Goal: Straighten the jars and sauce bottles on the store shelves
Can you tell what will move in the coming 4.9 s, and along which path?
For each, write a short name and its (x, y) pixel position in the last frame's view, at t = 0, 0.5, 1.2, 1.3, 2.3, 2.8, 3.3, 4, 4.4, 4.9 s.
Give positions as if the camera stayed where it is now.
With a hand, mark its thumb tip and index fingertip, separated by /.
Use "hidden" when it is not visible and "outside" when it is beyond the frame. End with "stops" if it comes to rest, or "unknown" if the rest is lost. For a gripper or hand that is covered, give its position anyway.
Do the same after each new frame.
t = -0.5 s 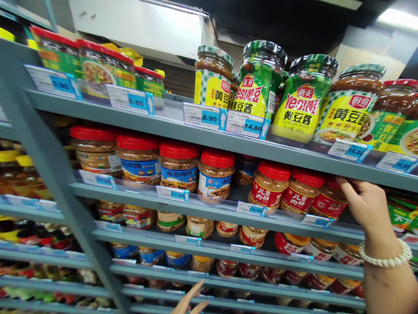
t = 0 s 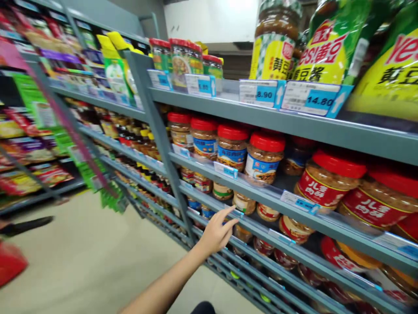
red-lidded sesame paste jar with beige and red label: (295, 229) (295, 229) (306, 230) (306, 230) (307, 226) (310, 227) (309, 231) stops
red-lidded sesame paste jar with beige and red label: (268, 212) (271, 214) (281, 217) (281, 218) (276, 213) stops
paste jar with green and beige label: (244, 203) (244, 203) (244, 203) (244, 203) (244, 203) (244, 202) (241, 200) (229, 193) (228, 192) (220, 188)
left hand: (228, 225)/(238, 219) (270, 211)/(266, 209) (279, 215)/(277, 209) (275, 215)/(275, 210) (250, 206)/(235, 188) (250, 206)/(236, 188) (216, 186)/(214, 177) (216, 185)/(218, 185) (219, 186)/(218, 182) (223, 188)/(222, 181)

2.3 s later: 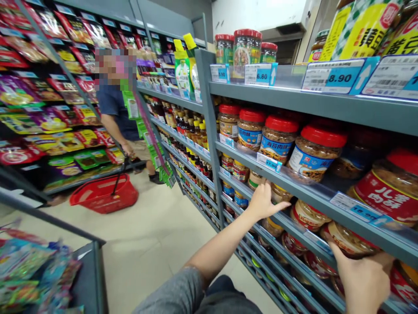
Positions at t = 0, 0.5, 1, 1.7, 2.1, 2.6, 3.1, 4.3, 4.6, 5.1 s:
red-lidded sesame paste jar with beige and red label: (349, 240) (351, 241) (334, 235) stops
paste jar with green and beige label: (281, 194) (282, 198) (278, 195) (268, 187) (268, 185) (261, 180) (260, 179) (220, 156) stops
left hand: (288, 203)/(273, 182) (288, 203)/(274, 182) (254, 177)/(253, 168) (253, 177)/(255, 177) (257, 178)/(256, 174) (261, 181)/(259, 174) (256, 180)/(259, 177) (224, 163)/(230, 158) (237, 171)/(237, 161) (228, 174)/(231, 160)

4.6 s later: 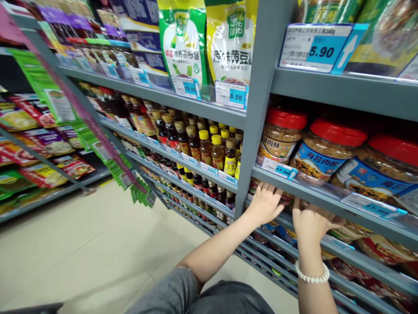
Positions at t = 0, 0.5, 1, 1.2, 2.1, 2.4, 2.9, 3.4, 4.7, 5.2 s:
peanut butter jar with blue label: hidden hidden hidden hidden hidden (306, 244) (311, 250) (321, 254) (311, 251) (309, 249)
left hand: (286, 204)/(281, 189) (283, 214)/(280, 192) (236, 218)/(237, 202) (228, 226)/(227, 209) (249, 232)/(258, 214) (248, 234)/(259, 216) (248, 236)/(259, 219) (251, 234)/(259, 220) (284, 245)/(292, 235) (303, 238)/(301, 224)
right hand: (302, 197)/(313, 198) (298, 205)/(328, 206) (247, 202)/(248, 191) (252, 233)/(252, 227) (272, 227)/(282, 227) (293, 232)/(304, 241) (303, 247)/(315, 249) (316, 244)/(334, 255) (323, 253)/(333, 261) (317, 249)/(328, 259)

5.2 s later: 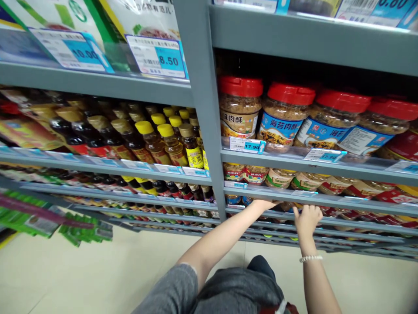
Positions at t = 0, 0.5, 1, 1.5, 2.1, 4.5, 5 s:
right hand: (295, 204)/(303, 208) (299, 208)/(304, 207) (301, 207)/(307, 208) (364, 243)/(329, 222) (351, 255)/(343, 248) unknown

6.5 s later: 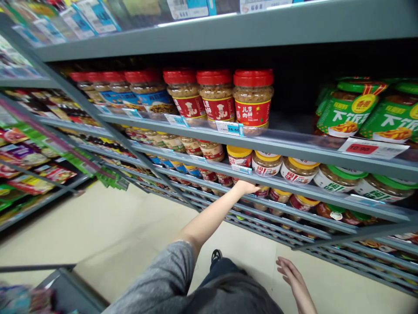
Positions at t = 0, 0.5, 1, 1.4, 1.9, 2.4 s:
left hand: (263, 187)/(262, 179) (279, 193)/(278, 183) (286, 199)/(286, 186) (294, 198)/(284, 183) (294, 198)/(284, 183) (318, 208)/(309, 193)
right hand: (283, 264)/(279, 260) (297, 283)/(292, 278) (307, 302)/(298, 292) (306, 303)/(297, 294) (300, 302)/(294, 294) (306, 311)/(301, 303)

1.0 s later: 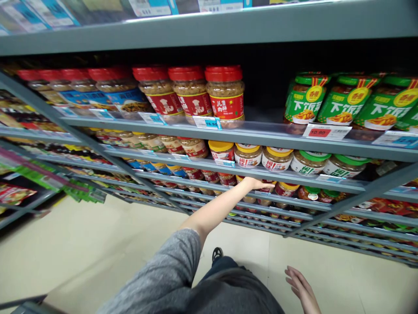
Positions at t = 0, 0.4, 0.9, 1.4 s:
left hand: (270, 187)/(269, 175) (277, 185)/(268, 173) (277, 185)/(268, 173) (297, 191)/(290, 179)

